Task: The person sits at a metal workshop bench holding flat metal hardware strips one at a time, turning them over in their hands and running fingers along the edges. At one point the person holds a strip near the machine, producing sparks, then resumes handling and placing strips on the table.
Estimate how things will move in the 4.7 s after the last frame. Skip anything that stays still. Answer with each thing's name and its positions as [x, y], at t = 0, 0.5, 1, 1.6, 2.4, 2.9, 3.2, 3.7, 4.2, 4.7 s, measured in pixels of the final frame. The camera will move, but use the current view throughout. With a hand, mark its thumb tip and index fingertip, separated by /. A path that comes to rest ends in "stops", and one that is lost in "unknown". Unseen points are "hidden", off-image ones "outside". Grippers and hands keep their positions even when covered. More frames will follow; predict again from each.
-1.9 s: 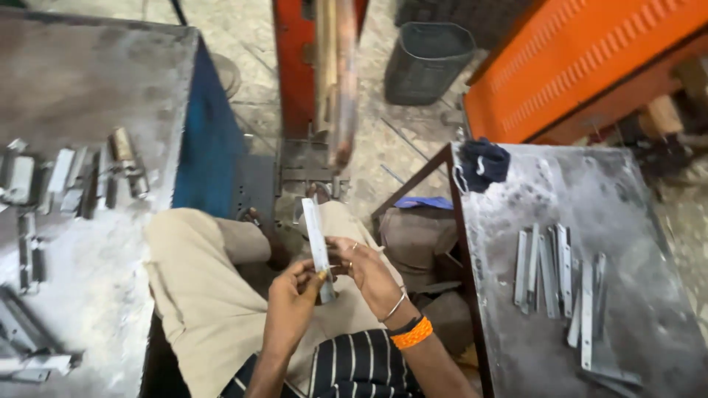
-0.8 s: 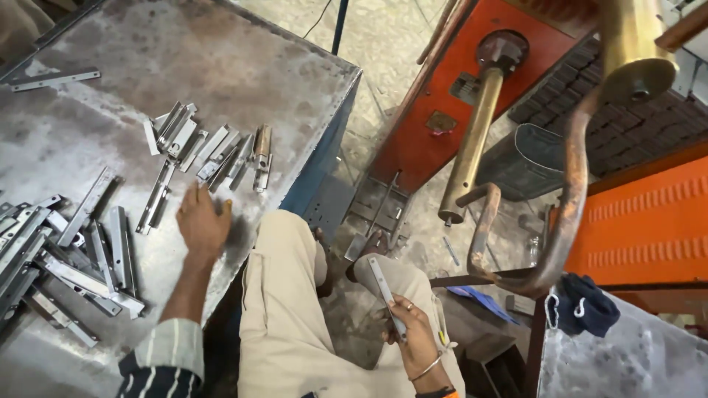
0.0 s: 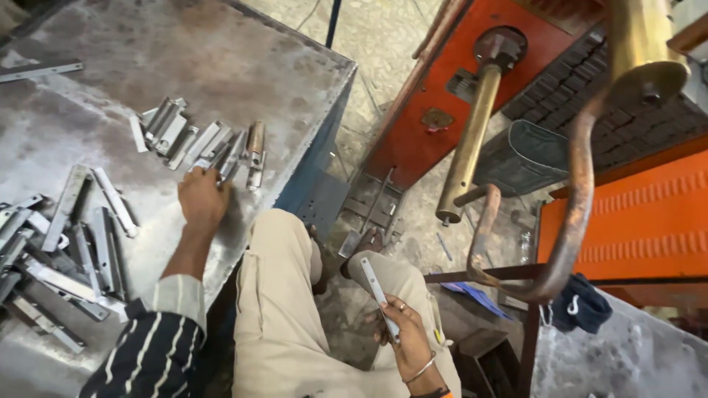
long perforated metal strip: [379, 298] [370, 294] [368, 294] [377, 301] [375, 303] [384, 302] [389, 301] [394, 299] stops
short metal channel piece: [208, 171] [209, 267] [348, 310] [356, 301] [368, 283] [380, 282] [385, 281] [391, 280] stops
left hand: [231, 183]/[219, 177] [201, 255]/[205, 254] [323, 308]/[333, 305] [353, 310]/[354, 272] [365, 300]/[383, 296] [378, 307]/[400, 305] [383, 311]/[408, 306] [391, 313]/[413, 306] [394, 308]/[413, 303] [387, 301]/[403, 294]
right hand: [386, 305]/[376, 298] [376, 302]/[369, 293] [381, 320]/[377, 301] [384, 328]/[386, 306] [382, 336]/[384, 314] [389, 338]/[394, 319] [392, 339]/[398, 320] [396, 339]/[403, 319] [399, 337]/[405, 319] [391, 343]/[403, 312]

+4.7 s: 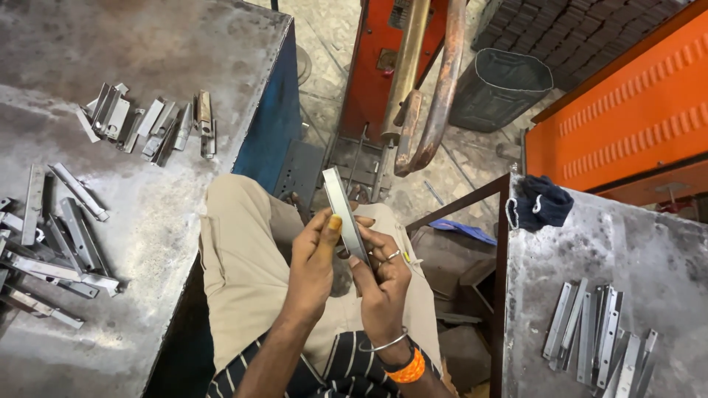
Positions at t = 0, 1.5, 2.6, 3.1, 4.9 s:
long perforated metal strip: [346, 217] [415, 190] [421, 147] [416, 159] hidden
short metal channel piece: [338, 198] [413, 174] [421, 126] [417, 139] hidden
left hand: [335, 217]/[355, 213] [412, 190]/[436, 204] [418, 211]/[410, 173] [418, 229]/[409, 189] unknown
right hand: [352, 260]/[358, 230] [418, 231]/[426, 211] [410, 202]/[424, 171] [408, 219]/[422, 187] [432, 270]/[439, 264]

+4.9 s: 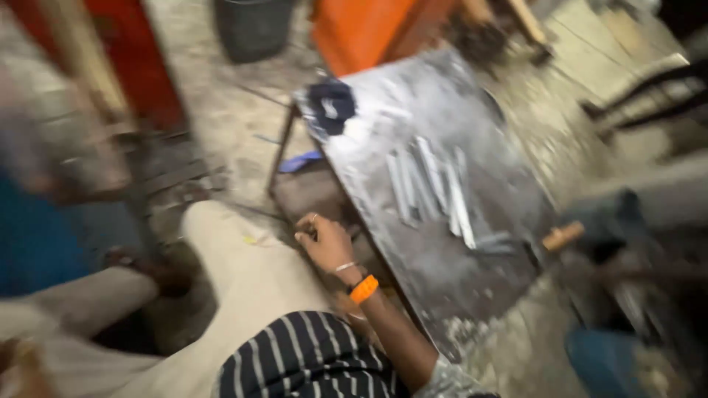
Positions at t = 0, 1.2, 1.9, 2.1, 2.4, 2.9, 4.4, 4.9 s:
bunch of metal strips: [409, 186] [421, 180] [407, 197] [404, 196] [403, 200] [384, 209] outside outside
right hand: [298, 236]/[301, 227] [398, 193]/[426, 179] [390, 204]/[423, 185] [392, 201]/[417, 183] [391, 206]/[414, 190] [371, 218]/[392, 199] [218, 294]/[207, 283] [163, 198]/[166, 199]

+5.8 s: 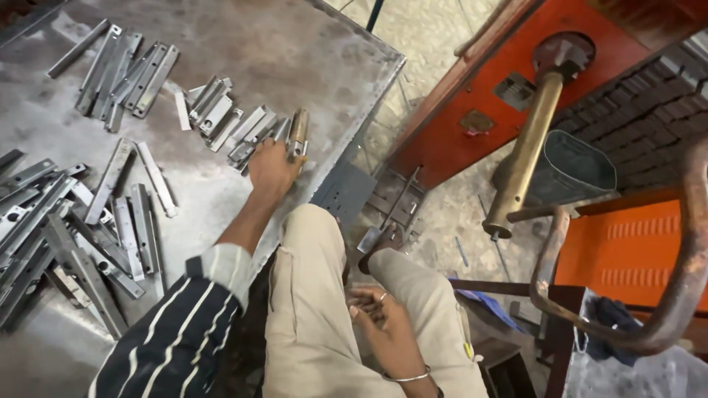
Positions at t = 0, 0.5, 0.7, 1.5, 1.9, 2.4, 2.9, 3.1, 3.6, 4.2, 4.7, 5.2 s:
short metal channel piece: [279, 135] [273, 155] [311, 204] [470, 363] [478, 371] outside [471, 393] [465, 387] [480, 391] [487, 389] [496, 384] [471, 362]
long perforated metal strip: outside outside outside outside outside outside outside outside outside outside [543, 396] [509, 359]
left hand: [303, 160]/[288, 153] [279, 167]/[263, 166] [294, 223]/[302, 231] [463, 365]/[463, 337] [479, 374]/[480, 356] outside/[481, 392] outside/[474, 377] [468, 392]/[468, 371] [483, 395]/[479, 375] [486, 391]/[485, 373] [492, 382]/[492, 368] [464, 369]/[467, 345]
right hand: [353, 312]/[352, 296] [375, 303]/[374, 288] [373, 296]/[370, 283] [481, 352]/[475, 356] outside outside outside outside outside outside [576, 397]/[585, 386] [530, 373]/[536, 365]

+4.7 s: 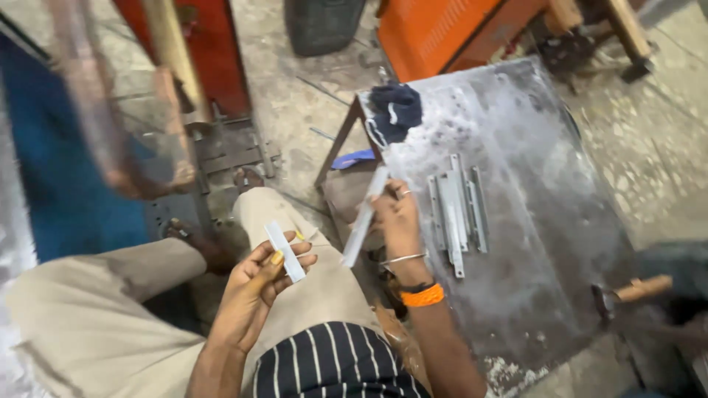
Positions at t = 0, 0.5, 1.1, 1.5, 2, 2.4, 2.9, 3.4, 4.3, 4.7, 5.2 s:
short metal channel piece: [285, 251] [234, 258] [178, 238] [175, 229] [178, 223] [183, 221] [183, 223] [205, 189] [185, 167] [150, 120] [186, 162]
long perforated metal strip: [365, 217] [274, 225] [202, 249] [195, 242] [197, 237] [202, 235] [204, 238] [222, 204] [207, 192] [174, 145] [207, 186]
left hand: [278, 254]/[291, 238] [227, 270]/[240, 244] [181, 260]/[188, 234] [174, 258]/[211, 232] [176, 260]/[222, 232] [176, 262]/[225, 232] [181, 258]/[219, 223] [209, 226]/[244, 195] [186, 207]/[219, 186] [177, 223]/[161, 183] [230, 254]/[201, 218]
right hand: [378, 197]/[385, 182] [287, 222]/[291, 211] [234, 282]/[228, 262] [225, 278]/[219, 260] [232, 273]/[229, 255] [236, 273]/[236, 257] [238, 284]/[232, 256] [245, 249]/[248, 234] [226, 252]/[223, 206] [201, 203]/[201, 160] [229, 235]/[225, 196]

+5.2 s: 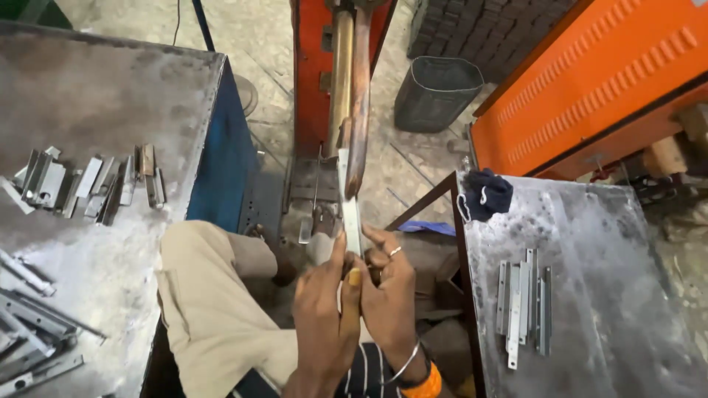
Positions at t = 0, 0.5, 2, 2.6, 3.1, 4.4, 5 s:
short metal channel piece: [346, 180] [210, 239] hidden hidden hidden hidden hidden
long perforated metal strip: [350, 202] [225, 269] hidden hidden hidden hidden hidden
long perforated metal strip: [502, 297] [502, 297] [507, 287] [496, 285] [402, 270] [284, 257] [278, 263]
left hand: [356, 261]/[340, 226] [216, 257]/[232, 244] [412, 294]/[410, 280] [402, 291]/[402, 279] [371, 266]/[362, 243] [151, 193]/[134, 188] [144, 206]/[130, 206]
right hand: [355, 246]/[363, 214] [253, 305]/[256, 277] [485, 291]/[492, 291] [486, 290]/[497, 290] [410, 274]/[409, 271] [297, 260]/[295, 253] [290, 264]/[289, 258]

